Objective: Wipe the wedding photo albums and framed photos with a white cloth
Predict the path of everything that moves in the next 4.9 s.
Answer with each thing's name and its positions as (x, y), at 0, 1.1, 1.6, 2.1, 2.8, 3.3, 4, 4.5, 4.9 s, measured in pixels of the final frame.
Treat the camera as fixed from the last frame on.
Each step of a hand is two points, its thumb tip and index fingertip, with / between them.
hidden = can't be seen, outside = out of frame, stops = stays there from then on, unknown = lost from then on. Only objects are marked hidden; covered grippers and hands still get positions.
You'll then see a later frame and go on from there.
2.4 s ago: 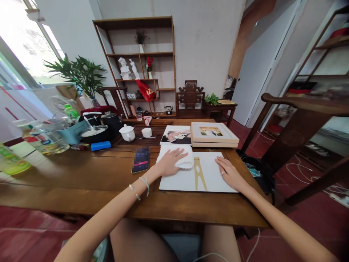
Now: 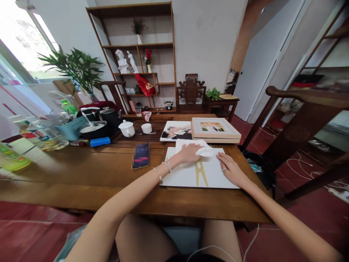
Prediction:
white cloth: (193, 149) (204, 160) (206, 168) (213, 150) (209, 193) (199, 153) (180, 164) (178, 163) (178, 152)
left hand: (201, 156)/(203, 147) (211, 171)/(214, 155) (214, 178)/(215, 164) (221, 152)/(221, 150) (217, 210)/(222, 187) (202, 163)/(208, 149) (179, 178)/(193, 161) (180, 179)/(191, 160) (179, 161)/(190, 149)

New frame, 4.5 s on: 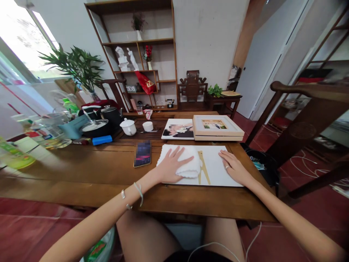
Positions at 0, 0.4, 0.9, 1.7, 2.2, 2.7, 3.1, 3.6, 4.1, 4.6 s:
white cloth: (179, 161) (180, 149) (179, 181) (178, 161) (180, 166) (180, 161) (182, 160) (192, 151) (199, 180) (199, 150)
left hand: (182, 176)/(193, 157) (181, 158)/(192, 147) (173, 200)/(197, 179) (177, 173)/(192, 158) (177, 180)/(194, 163) (180, 176)/(195, 160) (186, 173)/(196, 157) (198, 160)/(205, 148) (199, 202)/(216, 179) (203, 161)/(210, 149)

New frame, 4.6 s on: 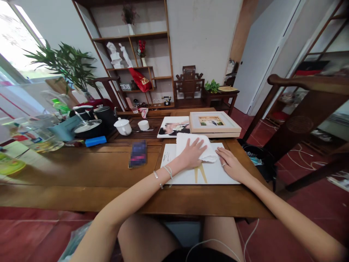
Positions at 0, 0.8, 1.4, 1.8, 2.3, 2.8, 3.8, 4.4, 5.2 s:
white cloth: (195, 148) (206, 166) (205, 170) (203, 147) (205, 145) (184, 147) (176, 148) (175, 173) (177, 157)
left hand: (200, 159)/(206, 146) (214, 181)/(215, 161) (208, 186)/(217, 167) (214, 146)/(213, 143) (210, 152)/(211, 148) (184, 157)/(191, 146) (186, 161)/(188, 144) (177, 191)/(189, 170) (179, 171)/(188, 155)

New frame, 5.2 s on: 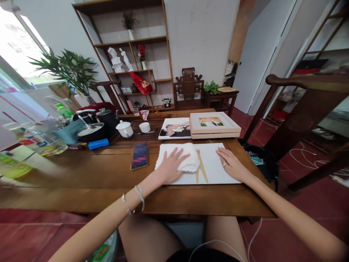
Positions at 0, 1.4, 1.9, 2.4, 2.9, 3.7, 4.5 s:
white cloth: (178, 158) (179, 181) (180, 150) (194, 179) (195, 146) (204, 166) (215, 190)
left hand: (180, 171)/(189, 156) (178, 202)/(193, 176) (186, 161)/(191, 146) (198, 202)/(209, 174) (202, 155)/(205, 143) (211, 182)/(213, 160) (229, 209)/(227, 180)

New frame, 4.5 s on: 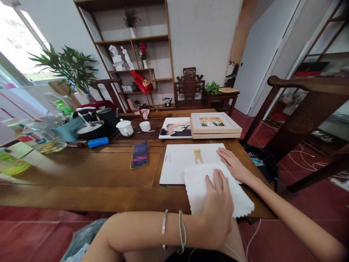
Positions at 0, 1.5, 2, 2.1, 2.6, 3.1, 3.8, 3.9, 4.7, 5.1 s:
white cloth: (215, 190) (202, 150) (214, 190) (212, 184) (200, 147) (185, 147) (179, 162) (178, 151) (178, 182) (178, 156)
left hand: (229, 209)/(227, 181) (206, 160)/(215, 147) (227, 211)/(230, 183) (224, 200)/(226, 175) (206, 157)/(212, 145) (192, 151)/(197, 144) (183, 175)/(193, 158) (182, 163)/(190, 148) (176, 203)/(196, 177) (182, 167)/(192, 152)

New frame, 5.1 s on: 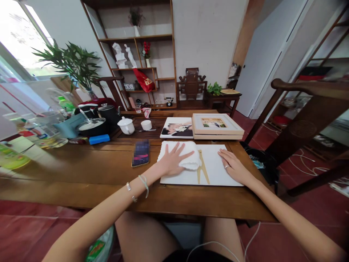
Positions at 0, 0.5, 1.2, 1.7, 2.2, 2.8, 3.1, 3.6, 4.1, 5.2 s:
white cloth: (179, 156) (179, 164) (179, 152) (178, 172) (179, 160) (188, 169) (192, 173) (200, 149) (211, 179) (216, 186)
left hand: (184, 167)/(193, 152) (181, 180)/(196, 160) (181, 165)/(192, 151) (176, 189)/(196, 170) (182, 171)/(192, 157) (192, 184)/(204, 166) (193, 190)/(209, 170) (207, 157)/(211, 145) (221, 201)/(226, 175) (230, 206)/(230, 178)

